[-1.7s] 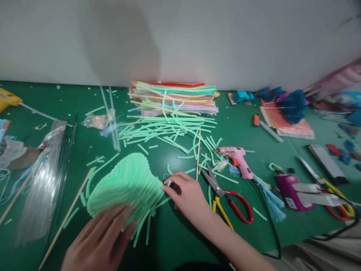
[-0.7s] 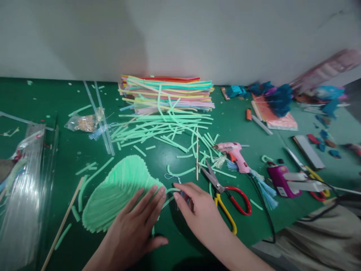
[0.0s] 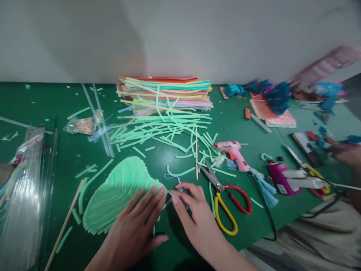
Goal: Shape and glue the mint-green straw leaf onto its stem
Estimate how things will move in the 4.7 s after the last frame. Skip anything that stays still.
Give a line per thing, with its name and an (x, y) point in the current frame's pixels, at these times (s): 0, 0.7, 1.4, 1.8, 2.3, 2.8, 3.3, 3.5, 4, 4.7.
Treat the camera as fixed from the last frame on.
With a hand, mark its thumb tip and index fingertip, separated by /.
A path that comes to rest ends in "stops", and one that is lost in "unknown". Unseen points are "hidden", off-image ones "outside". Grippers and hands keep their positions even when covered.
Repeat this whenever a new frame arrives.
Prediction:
left hand: (166, 234)/(168, 198) (164, 232)/(167, 201) (126, 228)/(138, 219) (137, 233)/(151, 218) (139, 234)/(150, 220) (148, 233)/(149, 216) (154, 236)/(156, 217) (148, 238)/(152, 222) (143, 243)/(146, 234) (145, 221)/(148, 205)
right hand: (176, 197)/(168, 194) (170, 204)/(163, 191) (173, 216)/(167, 212) (164, 221)/(157, 210) (155, 220)/(156, 216) (157, 211)/(157, 207) (159, 218)/(154, 214) (159, 221)/(154, 213) (159, 211)/(157, 207) (157, 203)/(154, 206)

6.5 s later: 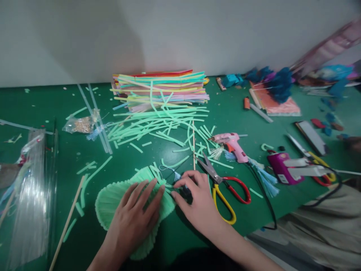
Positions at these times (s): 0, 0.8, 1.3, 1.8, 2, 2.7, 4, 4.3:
mint-green ribbed leaf: (135, 209) (135, 208) (135, 208) (135, 208) (135, 208) (140, 212) (169, 228) (172, 235)
left hand: (157, 203)/(165, 187) (170, 216)/(176, 199) (175, 221)/(177, 205) (172, 218)/(178, 204) (172, 218)/(177, 204) (124, 205)/(123, 190) (136, 200)/(144, 195) (143, 207)/(146, 204)
right hand: (177, 191)/(178, 189) (185, 206)/(184, 213) (185, 205)/(185, 213) (186, 214)/(185, 213) (187, 212)/(186, 217) (179, 203)/(181, 200) (185, 182)/(180, 187) (186, 191)/(181, 197)

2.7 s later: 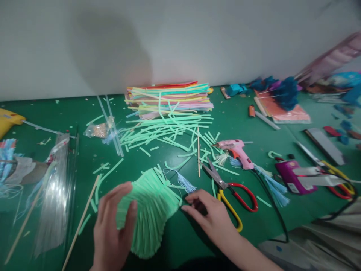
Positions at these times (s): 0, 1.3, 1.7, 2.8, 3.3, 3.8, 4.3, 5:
mint-green ribbed leaf: (148, 210) (174, 227) (177, 234) (179, 240) (178, 242) stops
left hand: (134, 203)/(133, 188) (144, 198)/(151, 195) (150, 206)/(152, 204) (173, 202)/(170, 205) (172, 206)/(170, 210) (173, 206)/(169, 206) stops
right hand: (184, 205)/(185, 202) (189, 184)/(185, 189) (190, 193)/(186, 199) (177, 203)/(177, 205) (173, 204)/(176, 207) (185, 199)/(183, 200) (193, 200)/(193, 204) (193, 201)/(192, 204)

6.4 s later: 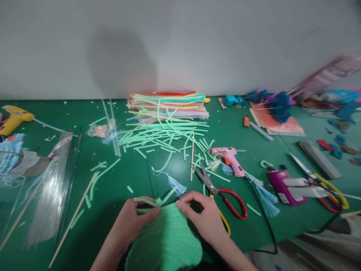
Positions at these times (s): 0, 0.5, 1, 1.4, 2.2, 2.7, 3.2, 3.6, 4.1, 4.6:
right hand: (177, 201)/(179, 207) (180, 200)/(180, 207) (179, 199)/(180, 207) (180, 199)/(182, 209) (181, 200)/(180, 205) (179, 199)/(175, 205) (182, 201)/(180, 196) (181, 199)/(183, 202) (187, 206)/(182, 204) (185, 205)/(183, 207)

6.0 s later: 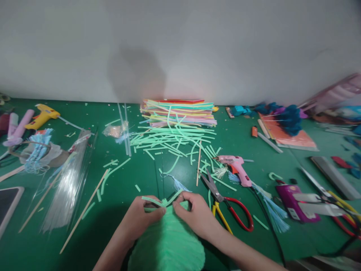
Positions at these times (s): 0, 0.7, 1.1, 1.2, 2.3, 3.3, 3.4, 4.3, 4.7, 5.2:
mint-green ribbed leaf: (166, 242) (165, 242) (165, 242) (166, 243) (165, 241) (161, 156) (167, 152) (139, 159) (140, 160) (144, 161)
left hand: (166, 209)/(163, 210) (150, 200)/(159, 206) (160, 206)/(159, 209) (161, 207)/(160, 210) (162, 200)/(160, 206) (102, 174)/(119, 169) (99, 172)/(128, 171) (140, 188)/(134, 187) (148, 174)/(146, 162) (156, 170)/(143, 156)
right hand: (175, 203)/(176, 209) (169, 202)/(170, 208) (166, 208)/(169, 207) (166, 209)/(169, 208) (161, 206)/(161, 206) (184, 155)/(185, 154) (181, 158)/(184, 157) (193, 185)/(166, 190) (164, 188)/(167, 189) (165, 182)/(165, 185)

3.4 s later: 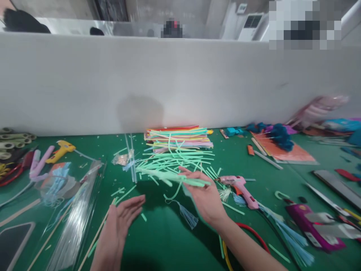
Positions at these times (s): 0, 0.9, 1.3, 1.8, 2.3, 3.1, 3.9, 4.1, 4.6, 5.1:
mint-green ribbed leaf: (170, 178) (147, 186) (148, 187) (151, 188) (152, 189) (150, 190) stops
left hand: (113, 200)/(136, 198) (148, 216)/(143, 215) (155, 200)/(152, 188) (162, 196)/(150, 183) (161, 197)/(151, 184) (160, 199)/(148, 186) (160, 200)/(151, 188) (161, 201)/(155, 191) (160, 202)/(152, 189) (160, 199)/(151, 186)
right hand: (183, 183)/(185, 182) (195, 209)/(173, 216) (170, 213)/(173, 216) (170, 207)/(171, 211) (172, 209)/(175, 211) (170, 215)/(170, 219) (168, 212)/(169, 216) (167, 211)/(168, 219) (164, 215)/(167, 220) (163, 212)/(166, 217)

